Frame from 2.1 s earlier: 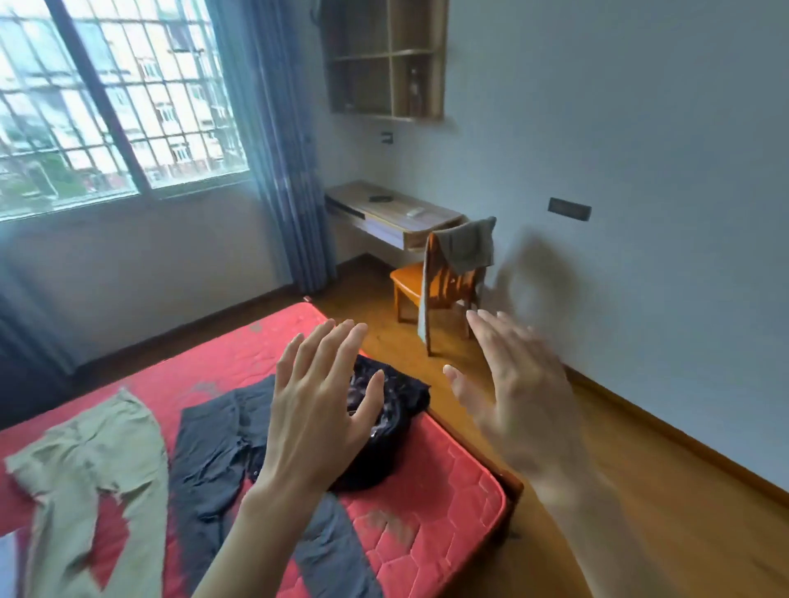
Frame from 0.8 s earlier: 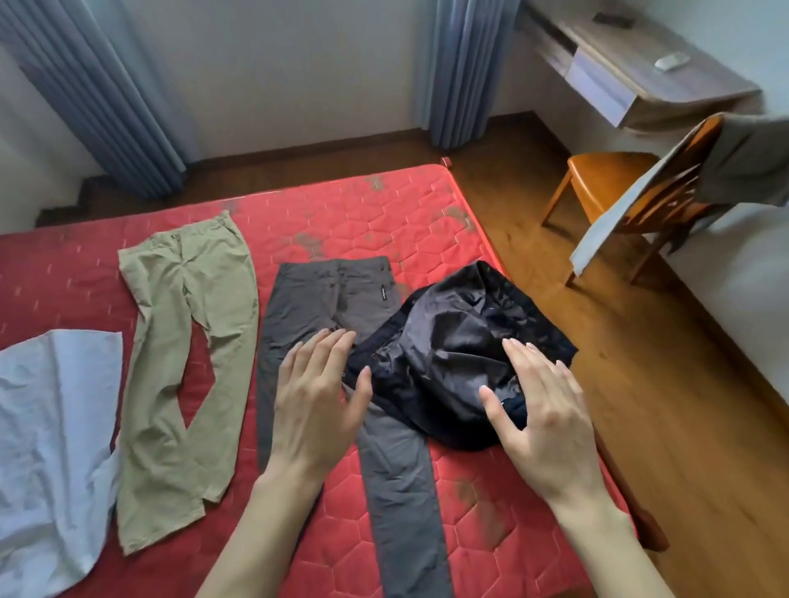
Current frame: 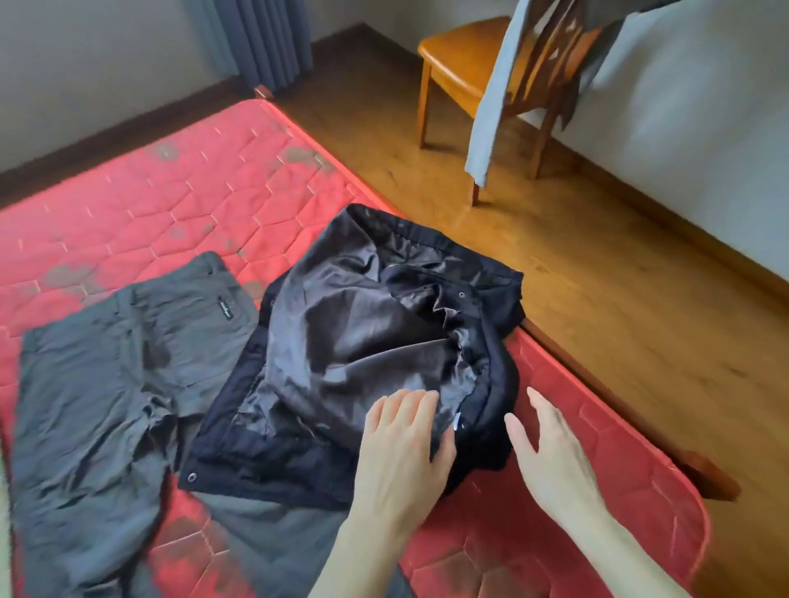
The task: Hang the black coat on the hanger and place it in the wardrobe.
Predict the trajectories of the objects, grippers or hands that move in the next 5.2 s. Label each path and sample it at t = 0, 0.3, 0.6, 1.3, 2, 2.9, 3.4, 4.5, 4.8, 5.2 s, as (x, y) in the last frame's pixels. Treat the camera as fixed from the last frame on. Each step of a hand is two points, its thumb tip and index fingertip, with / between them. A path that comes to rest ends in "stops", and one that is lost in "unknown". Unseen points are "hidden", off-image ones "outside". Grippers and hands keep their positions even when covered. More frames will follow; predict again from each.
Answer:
black coat: (364, 351) (370, 358) (372, 354) (391, 356) (384, 357) (130, 195) outside hidden hidden hidden
left hand: (447, 431)/(436, 403) (467, 393)/(464, 372) (426, 365)/(473, 317) (478, 338)/(498, 319) (374, 232)/(362, 258) unknown
right hand: (509, 417)/(529, 387) (487, 387)/(497, 376) (477, 403)/(463, 377) (503, 412)/(506, 404) (487, 354)/(489, 335) unknown

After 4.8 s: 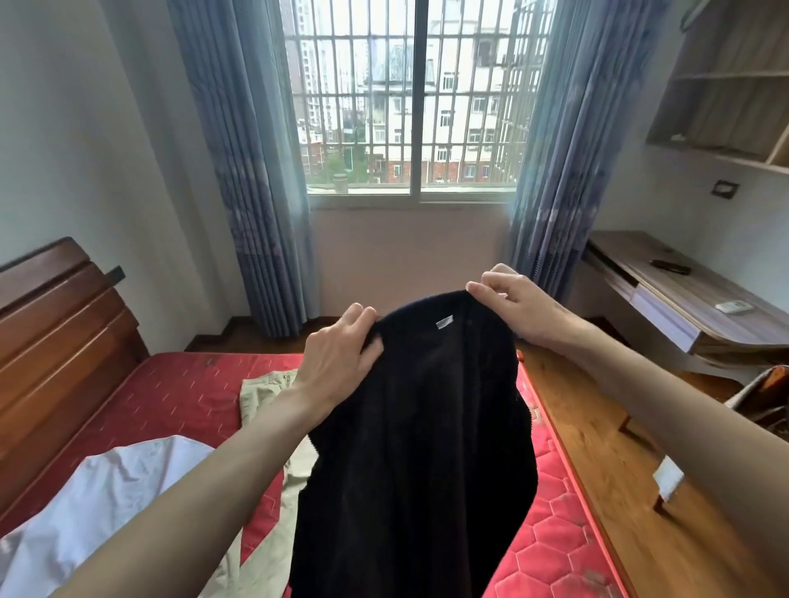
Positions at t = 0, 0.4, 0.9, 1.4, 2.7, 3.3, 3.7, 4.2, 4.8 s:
black coat: (419, 456) (418, 445) (406, 435) (405, 455) (433, 434) (431, 439) (434, 446) (412, 465) outside
left hand: (380, 332)/(368, 330) (370, 300)/(359, 294) (341, 296)/(359, 304) (330, 309)/(325, 294) (351, 312)/(349, 312) (359, 327)/(358, 306) (342, 293)/(346, 281) (368, 284)/(359, 295) (526, 343)/(499, 344)
right hand: (468, 288)/(489, 313) (464, 343)/(468, 325) (423, 344)/(427, 355) (447, 339)/(451, 341) (512, 275)/(498, 270) (493, 294)/(497, 284) (525, 300)/(522, 290) (581, 306)/(571, 323) outside

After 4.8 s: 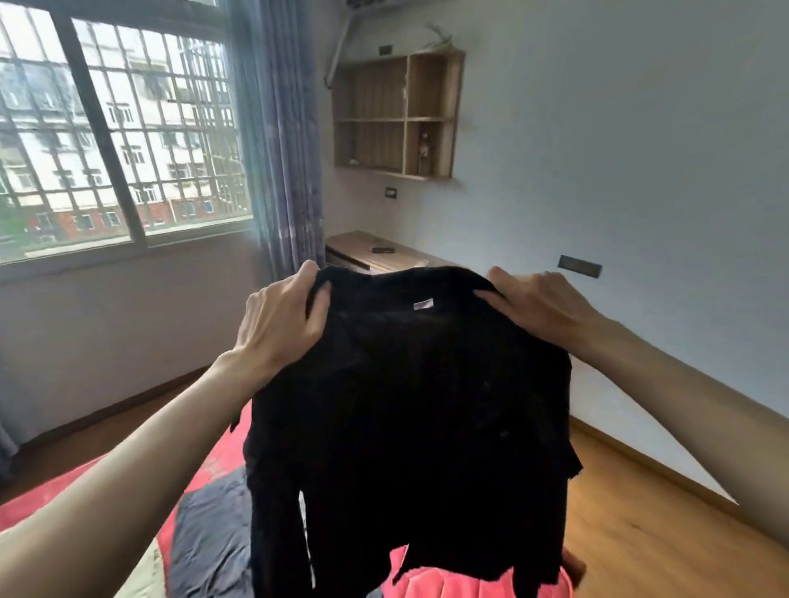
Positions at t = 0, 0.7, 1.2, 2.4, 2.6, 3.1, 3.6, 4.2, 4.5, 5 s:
black coat: (413, 432) (781, 576) outside hidden hidden hidden hidden hidden hidden hidden
left hand: (323, 287)/(309, 293) (695, 329)/(668, 346) outside unknown
right hand: (478, 290)/(498, 283) outside unknown

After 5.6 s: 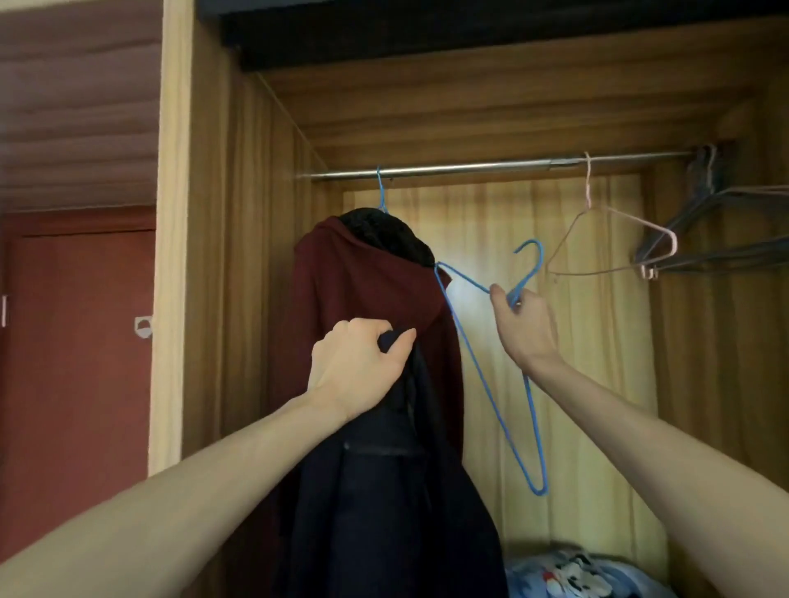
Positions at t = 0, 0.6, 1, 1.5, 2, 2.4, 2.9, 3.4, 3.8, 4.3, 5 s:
black coat: (382, 493) outside outside outside outside outside outside outside outside outside outside
blue wire hanger: (505, 345) (623, 483) (603, 557) (564, 591) outside (477, 591) (468, 526) (430, 486) (431, 483) (356, 532) (373, 540)
left hand: (411, 322)/(377, 358) (404, 367)/(387, 417) (440, 413)/(381, 457) (464, 466)/(408, 517) (437, 533)/(349, 573) (394, 520)/(292, 556) (398, 483)/(285, 536) (362, 454)/(252, 524) (368, 456)/(263, 526) (280, 525)/(176, 590) (281, 555)/(213, 592)
right hand: (499, 289)/(508, 318) (611, 428)/(645, 465) (551, 488)/(588, 529) (505, 506)/(534, 558) (486, 546)/outside outside outside outside outside outside (568, 586)/(579, 535)

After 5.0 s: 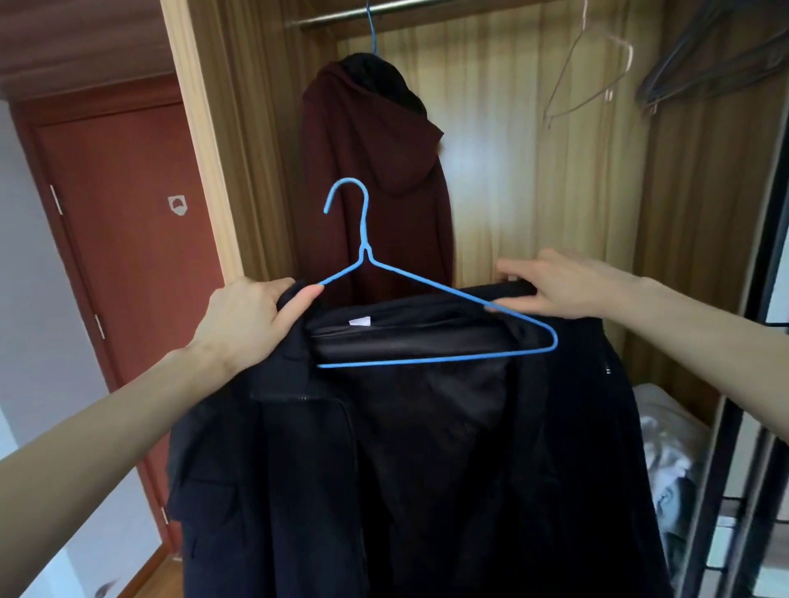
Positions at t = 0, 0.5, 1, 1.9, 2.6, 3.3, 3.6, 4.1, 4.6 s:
black coat: (413, 462) (408, 460) (411, 429) (412, 429) (391, 443) (425, 462) (465, 456) (504, 451) (518, 434)
blue wire hanger: (372, 296) (383, 305) (387, 276) (402, 268) (408, 282) (424, 307) (456, 295) (486, 291) (519, 276)
left hand: (315, 289)/(281, 315) (328, 301)/(282, 320) (332, 270)/(290, 288) (354, 265)/(313, 285) (354, 275)/(310, 295) (341, 295)/(316, 300) (369, 300)/(347, 311) (440, 256)/(418, 284) (498, 247)/(458, 272)
right hand: (489, 307)/(506, 289) (526, 305)/(527, 307) (550, 259)/(540, 254) (495, 249)/(484, 248) (489, 310)/(462, 282) (471, 300)/(461, 306) (511, 274)/(521, 300) (539, 266)/(542, 275) (565, 239)/(568, 271)

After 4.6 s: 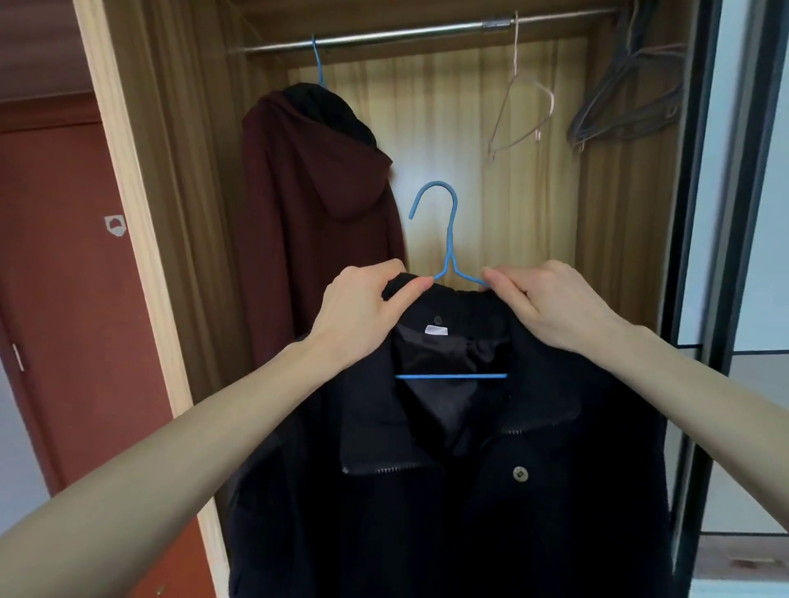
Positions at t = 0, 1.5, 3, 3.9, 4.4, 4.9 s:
black coat: (450, 469) (494, 315) (477, 206) (459, 223) (453, 267) (453, 267)
blue wire hanger: (450, 306) (466, 170) (425, 67) (410, 98) stops
left hand: (428, 278)/(391, 302) (420, 169)/(411, 191) (422, 98)/(407, 91) (402, 136)/(395, 126) (397, 174)/(387, 154) (390, 324)/(378, 290)
right hand: (489, 271)/(498, 300) (510, 155)/(516, 161) (447, 46)/(458, 44) (421, 102)/(442, 84) (433, 167)/(451, 130) (465, 313)/(490, 274)

